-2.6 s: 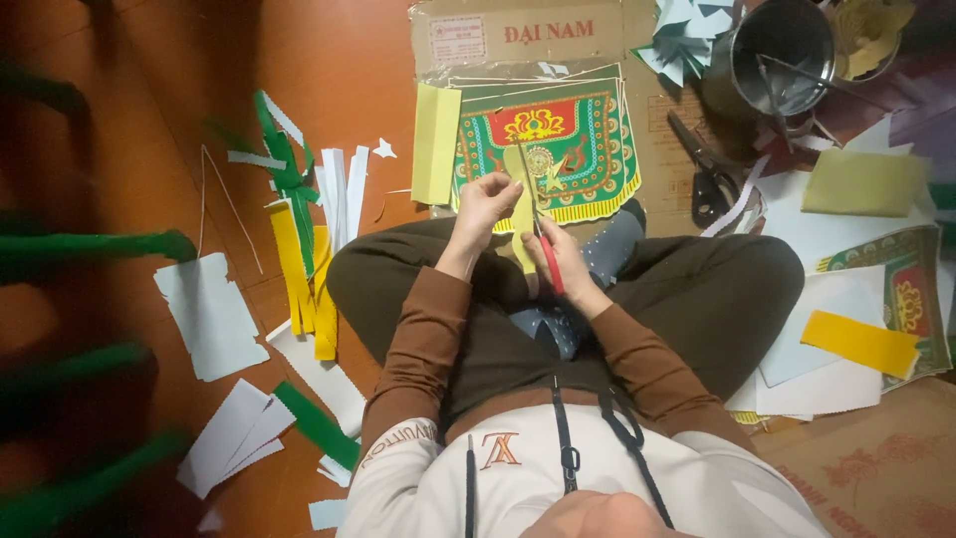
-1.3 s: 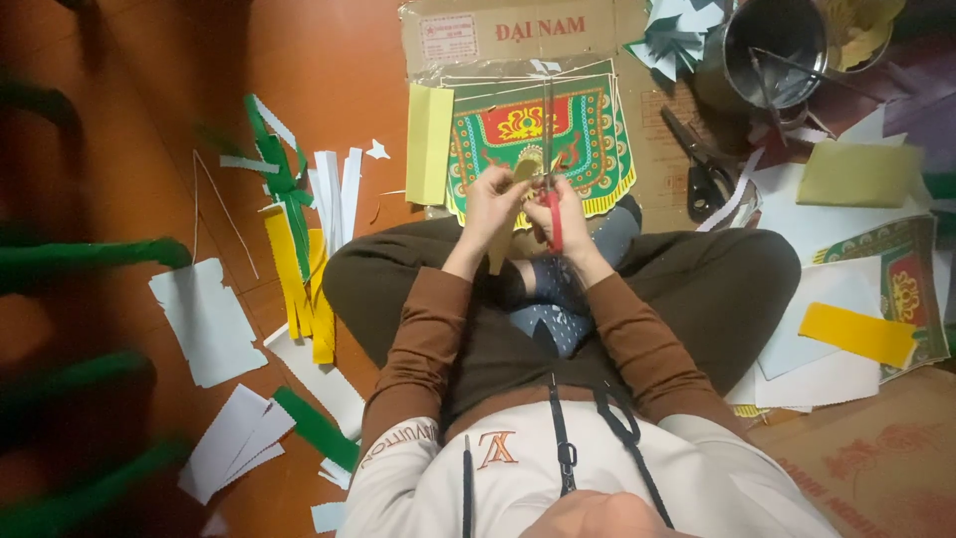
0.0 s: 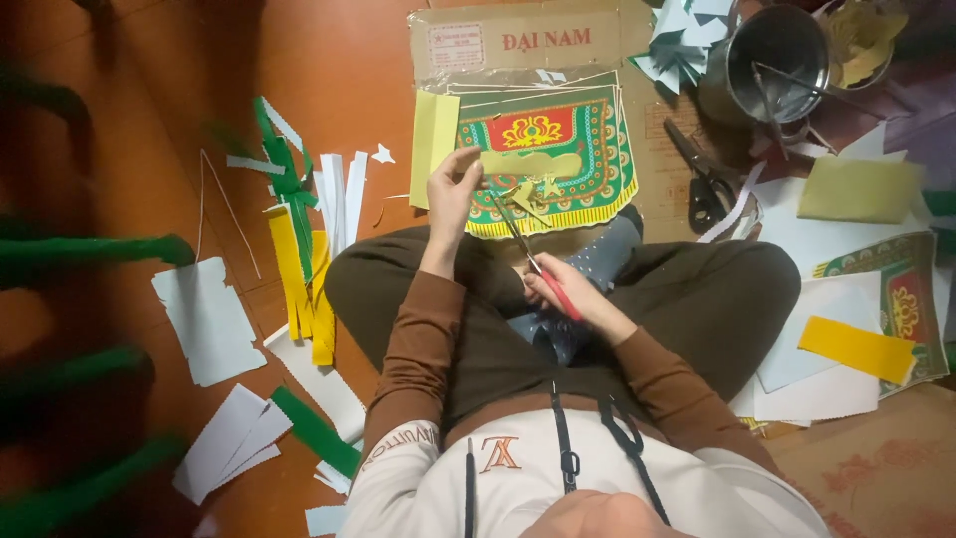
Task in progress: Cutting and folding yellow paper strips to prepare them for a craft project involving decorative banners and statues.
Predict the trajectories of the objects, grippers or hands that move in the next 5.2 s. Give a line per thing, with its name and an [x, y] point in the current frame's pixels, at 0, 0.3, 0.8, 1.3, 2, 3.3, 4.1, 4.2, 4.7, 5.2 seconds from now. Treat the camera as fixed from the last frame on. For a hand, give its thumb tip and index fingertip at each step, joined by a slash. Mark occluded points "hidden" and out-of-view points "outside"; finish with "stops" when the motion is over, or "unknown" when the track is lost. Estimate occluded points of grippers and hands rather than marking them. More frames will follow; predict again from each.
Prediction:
red-handled scissors: [532, 262] [534, 238] [542, 232] [543, 237] [548, 236] [642, 186] stops
folded yellow paper strip: [530, 164] [561, 196] [539, 191] [546, 207] [540, 198] [683, 157] [724, 182] stops
folded yellow paper strip: [433, 146] [433, 146] [433, 146] [433, 146] [433, 146] [433, 146] [433, 146] [433, 146] [441, 121] [419, 135]
bunch of yellow paper scraps: [533, 196] [533, 196] [533, 196] [533, 196] [533, 196] [533, 196] [523, 156] [529, 153] outside hidden
left hand: [479, 166]/[478, 148] [509, 188]/[506, 175] [519, 192]/[511, 183] [518, 192]/[510, 192] [516, 188]/[513, 186] [479, 176]/[478, 159] [474, 203]/[479, 186] [475, 205]/[479, 188] [437, 166]/[429, 149] [424, 179]/[386, 153]
right hand: [527, 274]/[526, 272] [517, 241]/[517, 238] [523, 244]/[526, 247] [527, 250]/[527, 247] [533, 251]/[536, 241] [681, 197]/[691, 173] [487, 180]/[496, 163] [488, 170]/[498, 171] [820, 90]/[799, 93] outside

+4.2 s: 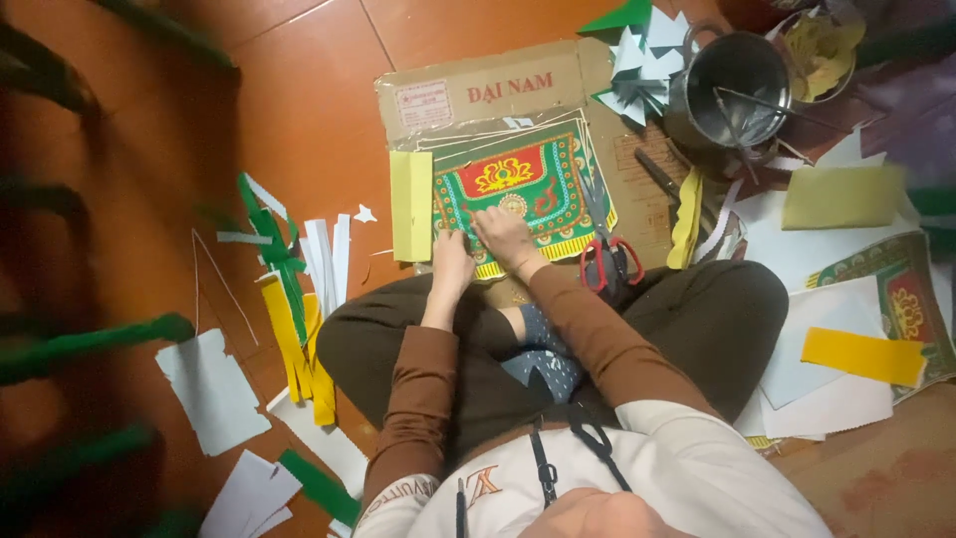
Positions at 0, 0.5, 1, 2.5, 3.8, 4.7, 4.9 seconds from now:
red-handled scissors: [603, 239] [603, 239] [603, 239] [603, 239] [603, 239] [583, 226] [556, 246]
folded yellow paper strip: [411, 206] [415, 189] [402, 199] [516, 294] [534, 279] [394, 226] [399, 233]
bunch of yellow paper scraps: [482, 218] [789, 162] hidden hidden hidden hidden hidden
left hand: [463, 256]/[465, 240] [421, 226]/[413, 211] [414, 236]/[376, 217] [476, 335]/[489, 300] [500, 303]/[502, 321] [442, 234]/[433, 232] [454, 228]/[447, 223]
right hand: [470, 223]/[480, 223] [753, 127]/[736, 131] [917, 64]/[918, 53] [579, 269]/[554, 262] [550, 245]/[557, 247] [595, 261]/[604, 216] [555, 253]/[568, 229]

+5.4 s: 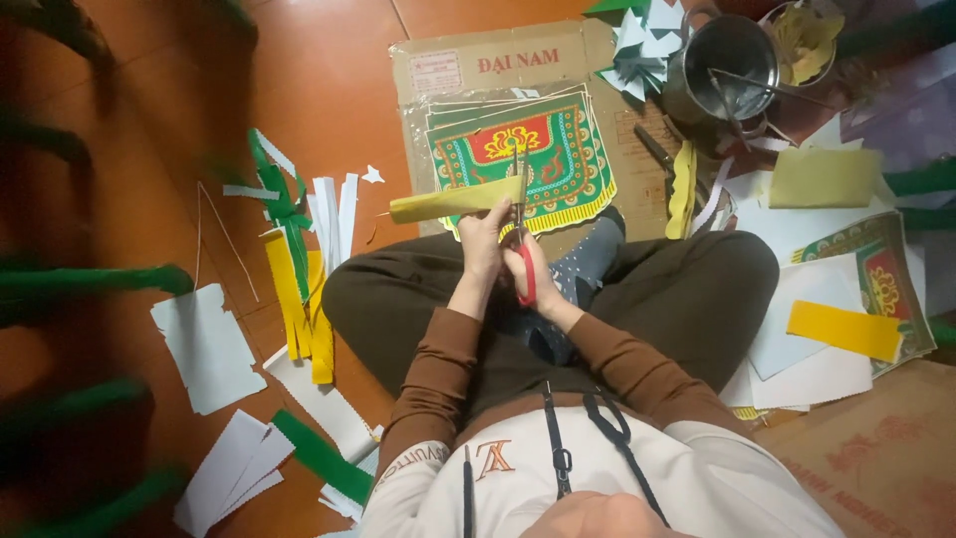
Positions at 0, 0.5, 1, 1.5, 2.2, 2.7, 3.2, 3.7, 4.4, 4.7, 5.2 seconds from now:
red-handled scissors: [521, 232] [522, 238] [527, 238] [522, 250] [525, 251] [525, 251] [531, 255] [521, 251] [523, 257] [524, 252] [540, 261]
folded yellow paper strip: [456, 200] [454, 200] [461, 189] [480, 148] [484, 148] [486, 153] [489, 165] [464, 177] [482, 183] [494, 191] [505, 211]
left hand: [508, 195]/[500, 199] [516, 196]/[504, 196] [513, 202]/[508, 208] [503, 199]/[498, 207] [501, 206]/[493, 212] [503, 208]/[496, 216] [490, 205]/[485, 208] [492, 191]/[485, 198] [496, 202]/[490, 210] [507, 212]/[499, 216] [518, 221]/[508, 224]
right hand: [501, 254]/[499, 245] [506, 260]/[502, 249] [512, 255]/[508, 247] [515, 270]/[507, 260] [518, 277]/[506, 251] [518, 272]/[509, 262] [532, 275]/[529, 266] [513, 276]/[513, 270] [515, 272]/[510, 272] [521, 270]/[513, 264] [516, 270]/[513, 250]

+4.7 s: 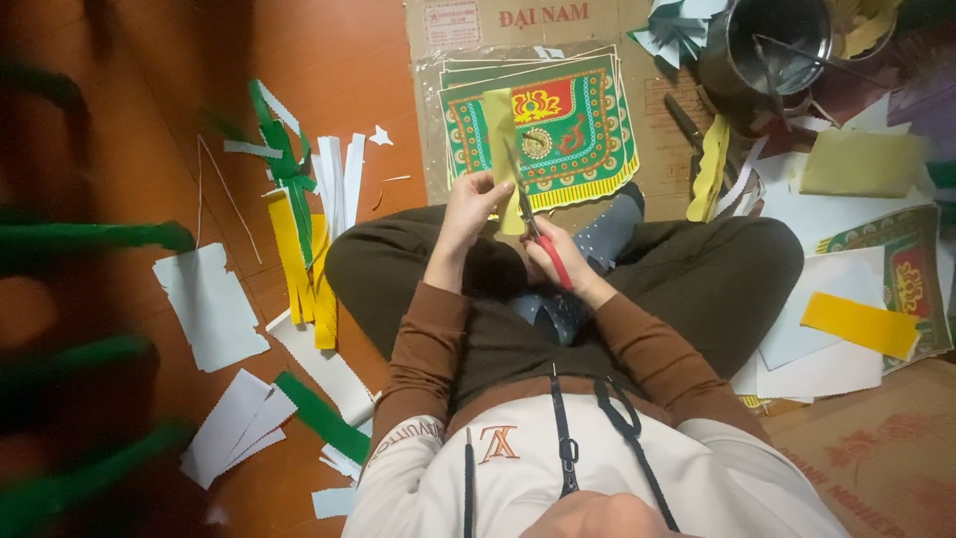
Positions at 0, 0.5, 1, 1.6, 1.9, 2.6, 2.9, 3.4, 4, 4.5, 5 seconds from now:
red-handled scissors: [533, 227] [550, 237] [492, 214] [425, 195] [422, 191] [431, 181] [420, 183] [438, 189] [423, 192] [435, 185] [434, 199]
folded yellow paper strip: [503, 160] [514, 182] [463, 163] [396, 154] [411, 158] [447, 157] [445, 158] [441, 168] [433, 198] [455, 206] [410, 223]
left hand: [517, 183]/[508, 187] [528, 193]/[517, 196] [469, 160]/[464, 170] [394, 147]/[394, 153] [415, 156]/[411, 157] [448, 166]/[442, 175] [415, 140]/[414, 145] [414, 142]/[419, 156] [416, 144]/[428, 154] [427, 148]/[432, 159] [410, 159]/[411, 156]
right hand: [528, 246]/[520, 238] [523, 245]/[521, 223] [476, 225]/[477, 203] [428, 208]/[430, 221] [437, 223]/[443, 204] [451, 213]/[469, 235] [445, 212]/[453, 234] [454, 219]/[445, 211] [443, 217]/[436, 200] [454, 173]/[447, 182] [450, 215]/[453, 200]

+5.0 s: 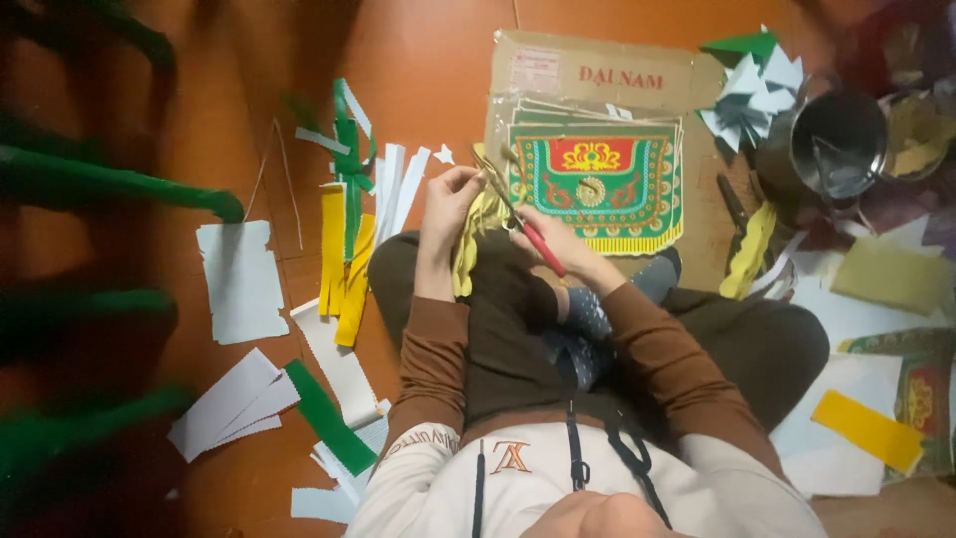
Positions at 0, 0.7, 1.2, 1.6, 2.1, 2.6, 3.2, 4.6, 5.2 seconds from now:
red-handled scissors: [515, 217] [633, 190] [690, 190] [690, 190] [690, 190] [690, 190] [690, 190] [566, 218] [536, 242]
folded yellow paper strip: [471, 236] [453, 218] [461, 228] [463, 221] [441, 215] [546, 234] [527, 212] [513, 169] [512, 172]
bunch of yellow paper offcuts: [493, 187] [493, 187] [493, 187] [492, 177] [713, 255] [929, 169] stops
left hand: [486, 179]/[487, 177] [433, 158]/[437, 162] [457, 178]/[461, 182] [456, 163]/[460, 165] [429, 154]/[430, 154] [531, 178]/[543, 174] [498, 186]/[500, 163] [515, 192]/[504, 178] [517, 189]/[505, 183]
right hand: [510, 238]/[514, 225] [618, 200]/[627, 190] [533, 179]/[557, 143] [477, 213]/[474, 172] [678, 220]/[689, 188] [781, 152]/[782, 149] [560, 241]/[557, 234] [555, 232]/[553, 224] [520, 263]/[525, 240]

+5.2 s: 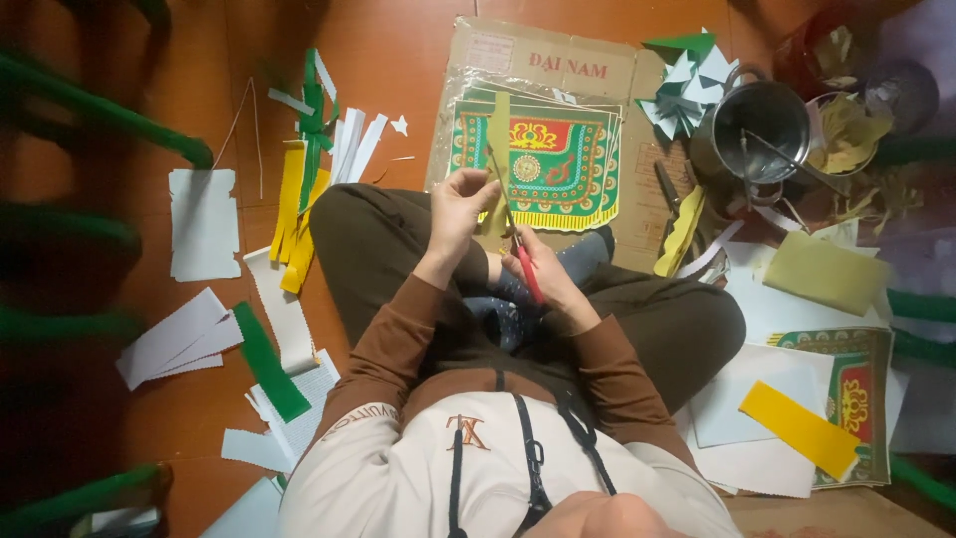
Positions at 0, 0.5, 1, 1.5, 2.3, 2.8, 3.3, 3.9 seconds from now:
red-handled scissors: [514, 236] [516, 239] [517, 233] [520, 233] [556, 212] [542, 219] [602, 205] [535, 233]
folded yellow paper strip: [496, 164] [497, 165] [501, 173] [506, 173] [520, 200] [503, 189] [547, 234] [520, 199]
left hand: [500, 182]/[488, 175] [499, 178]/[488, 177] [502, 188]/[493, 184] [509, 207]/[498, 183] [527, 226]/[516, 211] [510, 193]/[503, 198] [545, 254]/[542, 248] [523, 188]/[521, 186]
right hand: [495, 256]/[502, 234] [499, 246]/[502, 251] [515, 248]/[496, 238] [509, 239]/[508, 240] [527, 234]/[541, 210] [522, 248]/[531, 216] [564, 221]/[586, 197] [519, 243]/[517, 231]

